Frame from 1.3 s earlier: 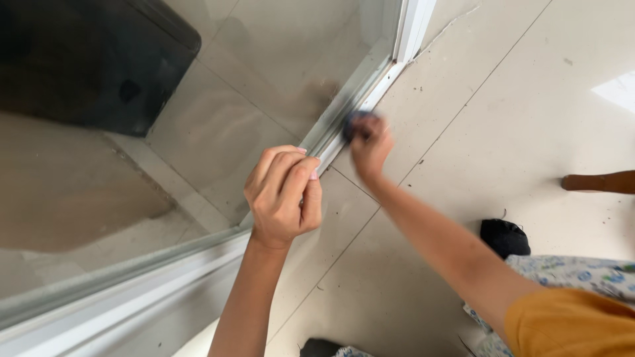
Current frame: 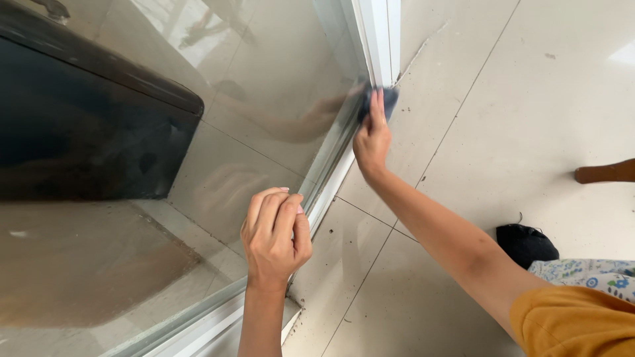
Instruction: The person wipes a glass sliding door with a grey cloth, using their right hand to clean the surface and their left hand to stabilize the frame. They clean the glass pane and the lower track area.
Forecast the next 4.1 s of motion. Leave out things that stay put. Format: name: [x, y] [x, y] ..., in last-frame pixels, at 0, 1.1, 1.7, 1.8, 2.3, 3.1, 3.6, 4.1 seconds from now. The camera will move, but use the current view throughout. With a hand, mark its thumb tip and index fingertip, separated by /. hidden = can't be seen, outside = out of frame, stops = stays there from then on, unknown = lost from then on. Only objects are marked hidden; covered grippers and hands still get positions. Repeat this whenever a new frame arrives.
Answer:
dark grey cloth: [379, 103] [382, 85] [369, 154] [370, 163] [390, 128] [412, 75] [386, 109] [383, 118]
thin whitish string: [421, 48] [421, 48] [396, 100] [391, 109] [376, 153] [463, 89] [445, 117] [435, 136]
left hand: [291, 204]/[298, 198] [287, 205]/[294, 198] [284, 207]/[291, 201] [285, 207]/[292, 200] [288, 208]/[295, 202] [291, 207]/[297, 200] [306, 216]/[311, 210] [317, 197]/[326, 186]
right hand: [370, 121]/[375, 97] [373, 89]/[390, 66] [381, 143]/[369, 135] [386, 138]/[378, 137] [387, 96]/[386, 103] [433, 54]/[421, 63] [399, 86]/[398, 95] [368, 125]/[373, 120]

